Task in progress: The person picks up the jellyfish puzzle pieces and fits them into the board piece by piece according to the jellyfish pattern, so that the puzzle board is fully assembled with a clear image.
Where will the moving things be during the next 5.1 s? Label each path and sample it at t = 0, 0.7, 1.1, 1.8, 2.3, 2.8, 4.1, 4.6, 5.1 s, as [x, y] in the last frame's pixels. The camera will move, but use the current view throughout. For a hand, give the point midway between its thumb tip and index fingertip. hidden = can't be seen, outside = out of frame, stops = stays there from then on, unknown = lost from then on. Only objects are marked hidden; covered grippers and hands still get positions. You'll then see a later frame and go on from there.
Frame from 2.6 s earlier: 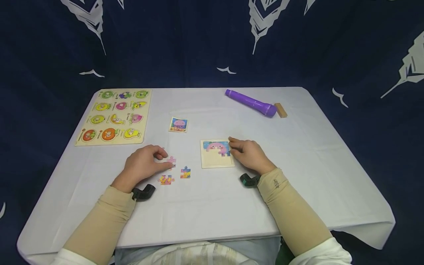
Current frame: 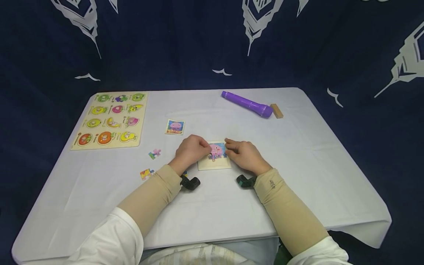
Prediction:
left hand: [214, 150] [215, 151] [216, 151] [216, 151] [159, 144] [155, 152] [156, 154] [156, 154] [155, 151]

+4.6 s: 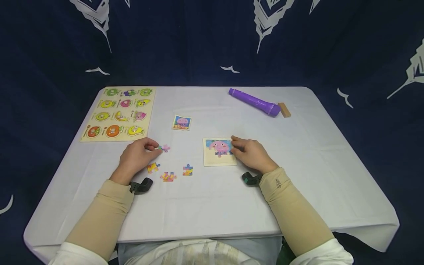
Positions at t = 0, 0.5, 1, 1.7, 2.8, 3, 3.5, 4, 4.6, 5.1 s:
green and pink jigsaw piece: [164, 148] [164, 148] [165, 148] [174, 149] [210, 149] stops
left hand: [163, 149] [162, 146] [163, 146] [173, 146] [211, 146] [211, 146] [211, 148] [212, 147] stops

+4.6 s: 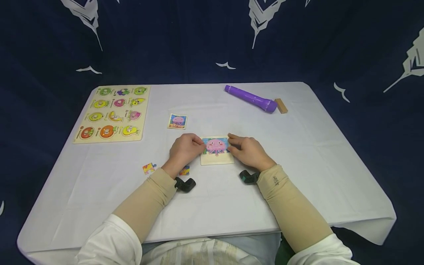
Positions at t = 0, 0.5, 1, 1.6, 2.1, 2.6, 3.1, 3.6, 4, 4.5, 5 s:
left hand: [209, 146] [211, 148] [211, 148] [211, 147] [208, 146] [169, 148] [178, 158] [187, 170] [187, 171] [186, 169] [185, 166]

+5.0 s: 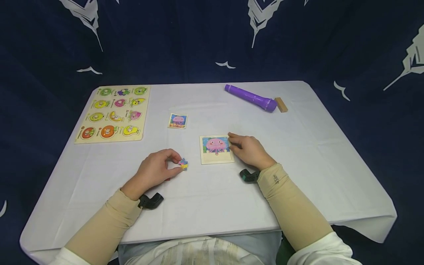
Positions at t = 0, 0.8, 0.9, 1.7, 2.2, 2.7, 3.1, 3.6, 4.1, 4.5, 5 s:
blue and yellow jigsaw piece: [184, 163] [188, 160] [191, 159] [225, 154] stops
left hand: [186, 165] [190, 158] [192, 157] [225, 152] [228, 153] [232, 152] [232, 152] [231, 154] [232, 153] [198, 140] [167, 165]

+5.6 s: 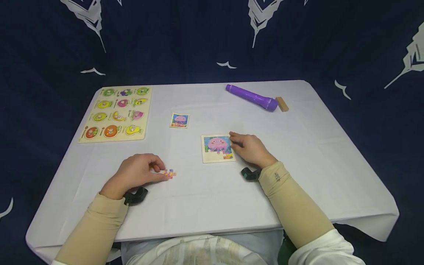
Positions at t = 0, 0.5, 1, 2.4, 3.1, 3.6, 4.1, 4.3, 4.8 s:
orange and pink jigsaw piece: [168, 174] [169, 168] [170, 167] [218, 155] stops
left hand: [170, 175] [170, 168] [170, 163] [219, 150] [220, 153] [222, 153] [216, 148] [195, 144] [151, 156]

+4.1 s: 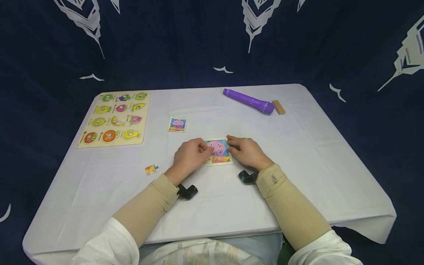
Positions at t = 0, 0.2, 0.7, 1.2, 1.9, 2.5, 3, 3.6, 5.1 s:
yellow-orange jigsaw piece with blue tab: [151, 169] [151, 169] [151, 169] [153, 168] [153, 162] [152, 160] [150, 158] [152, 156] [208, 158]
left hand: [213, 151] [192, 147] [149, 159] [155, 169] [159, 162] [156, 155] [154, 158] [157, 154] [210, 156]

